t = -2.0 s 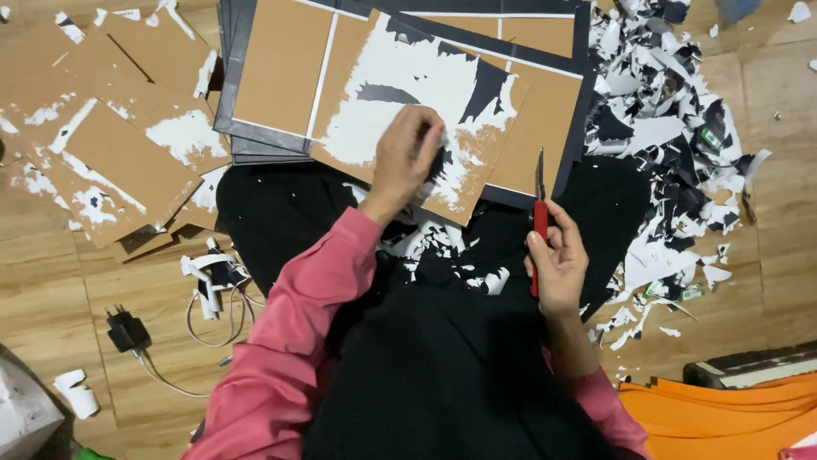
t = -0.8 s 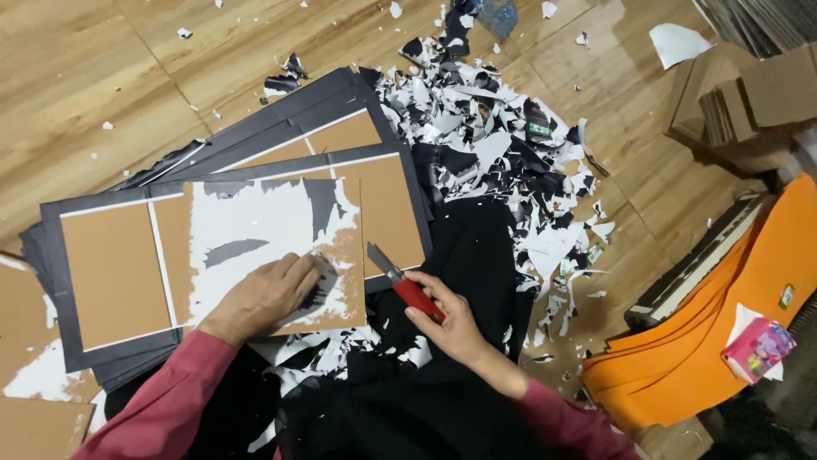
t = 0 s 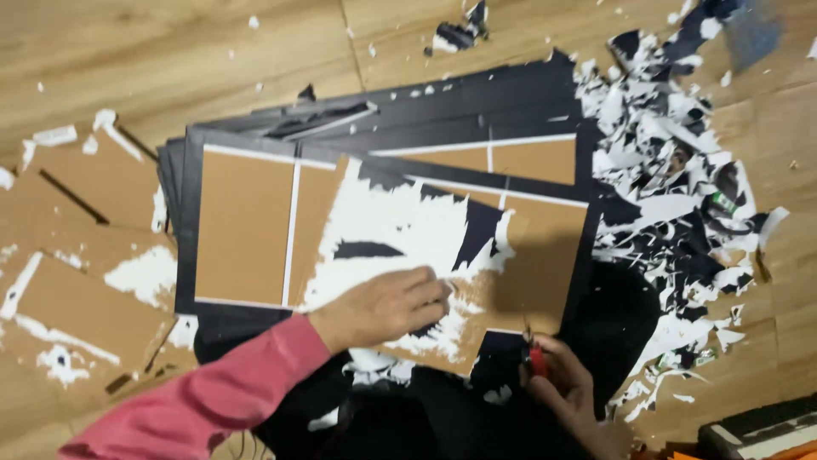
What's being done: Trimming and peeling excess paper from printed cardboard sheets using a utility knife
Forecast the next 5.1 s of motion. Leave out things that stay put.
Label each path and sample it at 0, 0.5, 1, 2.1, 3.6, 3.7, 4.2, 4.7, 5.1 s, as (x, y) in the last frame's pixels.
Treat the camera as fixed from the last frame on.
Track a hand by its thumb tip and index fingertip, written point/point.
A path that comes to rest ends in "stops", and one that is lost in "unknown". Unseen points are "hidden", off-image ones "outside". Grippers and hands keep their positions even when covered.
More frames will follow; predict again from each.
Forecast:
red utility knife: (536, 360) (531, 346) (534, 359) (559, 393) (567, 378) (575, 381) (513, 407) (480, 403) (475, 394)
cardboard sheet with partly peeled white and navy paper: (408, 259) (413, 258) (406, 284) (423, 297) (405, 280) (404, 277) (388, 313) (387, 292) (383, 294)
left hand: (431, 299)/(436, 311) (439, 295)/(451, 300) (451, 352)/(416, 348) (469, 308)/(465, 322) (527, 357)/(486, 278) (518, 347)/(487, 282) (412, 449)/(435, 372) (413, 244)/(381, 196) (410, 246)/(380, 199)
right hand: (534, 379)/(536, 339) (527, 365)/(530, 330) (529, 380)/(536, 345) (554, 411)/(549, 363) (567, 394)/(562, 347) (577, 401)/(572, 351) (511, 428)/(510, 384) (487, 429)/(482, 384) (483, 420)/(474, 379)

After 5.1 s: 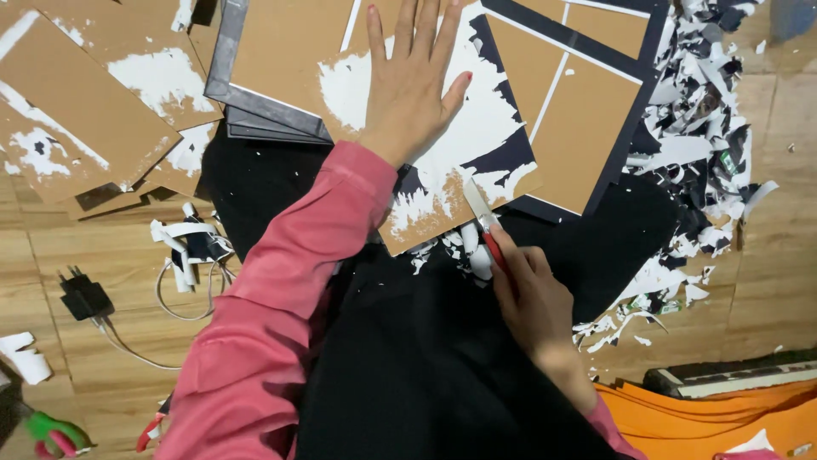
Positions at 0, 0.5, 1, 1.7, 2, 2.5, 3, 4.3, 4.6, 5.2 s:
red utility knife: (492, 243) (497, 251) (498, 246) (497, 252) (498, 248) (503, 245) (506, 251) (506, 252) (508, 252) (516, 255)
cardboard sheet with partly peeled white and navy paper: (426, 121) (426, 123) (426, 124) (427, 122) (428, 120) (438, 129) stops
right hand: (494, 267)/(494, 228) (503, 280)/(501, 238) (500, 273)/(503, 230) (497, 275)/(502, 234) (495, 273)/(502, 231) (501, 273)/(505, 231) (504, 273)/(508, 230) (505, 273)/(512, 230) (507, 275)/(514, 233) (514, 275)/(524, 232)

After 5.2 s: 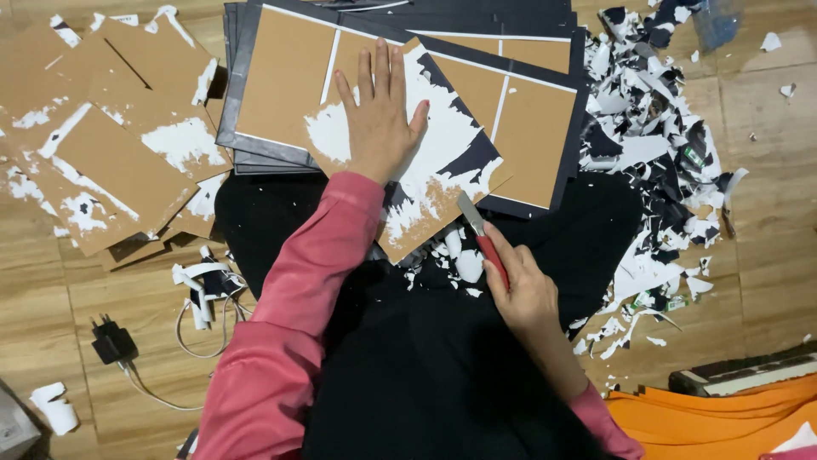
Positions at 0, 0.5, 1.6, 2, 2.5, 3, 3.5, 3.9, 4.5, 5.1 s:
right hand: (487, 264)/(490, 225) (490, 266)/(494, 226) (480, 267)/(483, 247) (483, 266)/(493, 252) (488, 261)/(504, 245) (477, 271)/(491, 258) (486, 262)/(505, 250) (478, 273)/(492, 258) (476, 273)/(495, 260) (484, 262)/(504, 254)

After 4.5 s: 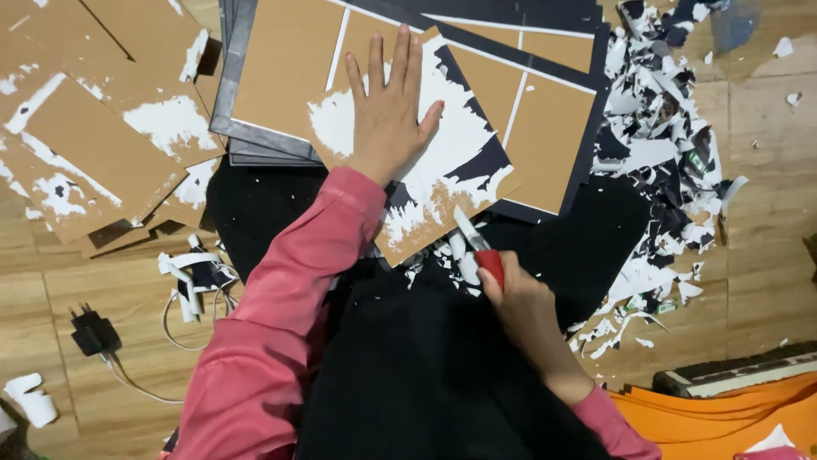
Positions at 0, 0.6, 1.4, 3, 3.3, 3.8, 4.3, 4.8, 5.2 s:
red utility knife: (488, 259) (496, 251) (517, 228) (530, 139) (530, 139) (530, 139) (530, 139) (520, 130) (506, 124)
left hand: (442, 101)/(417, 37) (442, 100)/(416, 38) (440, 102)/(415, 40) outside outside outside/(684, 409) (610, 394)/(653, 352) (438, 152)/(404, 60) (440, 121)/(413, 57)
right hand: (480, 276)/(499, 263) (489, 265)/(510, 259) (512, 240)/(530, 244) unknown

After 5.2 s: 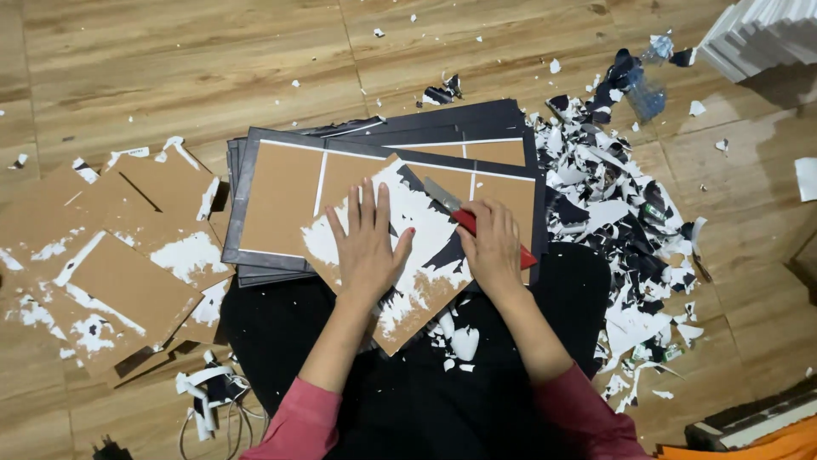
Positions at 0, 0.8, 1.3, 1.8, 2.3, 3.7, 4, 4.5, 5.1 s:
red utility knife: (470, 221) (471, 324) (501, 240) hidden hidden (502, 228) (488, 223) (475, 322) (466, 319)
cardboard sheet with partly peeled white and navy paper: (392, 253) (391, 242) (396, 269) (396, 269) (396, 269) (396, 269) (396, 269) (386, 245) (381, 244)
left hand: (414, 229)/(385, 186) (418, 230)/(400, 185) (371, 195)/(366, 185) (524, 221)/(445, 280) (534, 197)/(457, 265) (560, 212)/(511, 248) (465, 192)/(454, 172) (420, 221)/(407, 181) (422, 220)/(407, 181)
right hand: (456, 229)/(465, 204) (468, 334)/(459, 302) (446, 227)/(437, 206) (611, 233)/(616, 262) (566, 218)/(582, 241) (467, 180)/(480, 168) (471, 219)/(483, 205) (480, 333)/(467, 300) (469, 326)/(459, 296)

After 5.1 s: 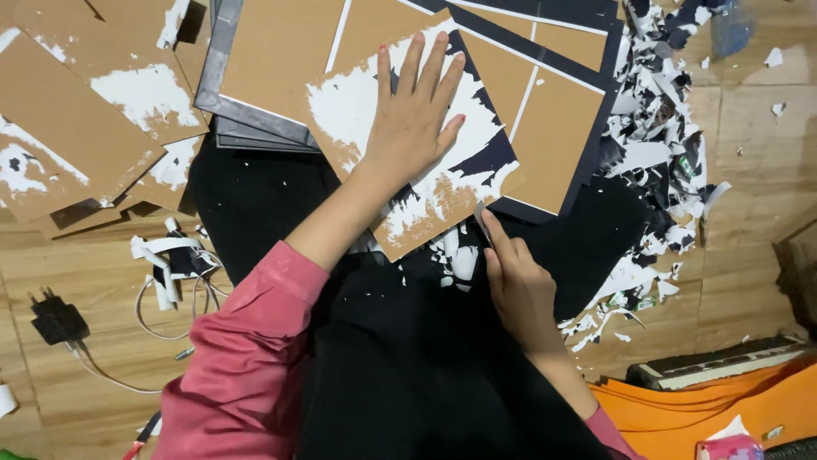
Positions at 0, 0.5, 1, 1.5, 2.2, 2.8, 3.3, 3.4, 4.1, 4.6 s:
red utility knife: (492, 243) (495, 246) (505, 258) (491, 242) (491, 236) (486, 239) (521, 234) (493, 244) (464, 226) (456, 263)
left hand: (466, 115)/(462, 55) (466, 117)/(464, 57) (468, 121)/(468, 61) (466, 126)/(468, 64) (468, 125)/(468, 64) (467, 126)/(469, 65) (465, 125)/(468, 66) (458, 121)/(466, 68) (422, 99)/(431, 52) (423, 98)/(433, 51)
right hand: (492, 251)/(489, 216) (490, 245)/(492, 212) (495, 250)/(502, 204) (488, 235)/(486, 197) (487, 234)/(483, 196) (483, 243)/(481, 200) (516, 234)/(516, 194) (492, 246)/(488, 204) (461, 231)/(455, 190) (459, 263)/(448, 231)

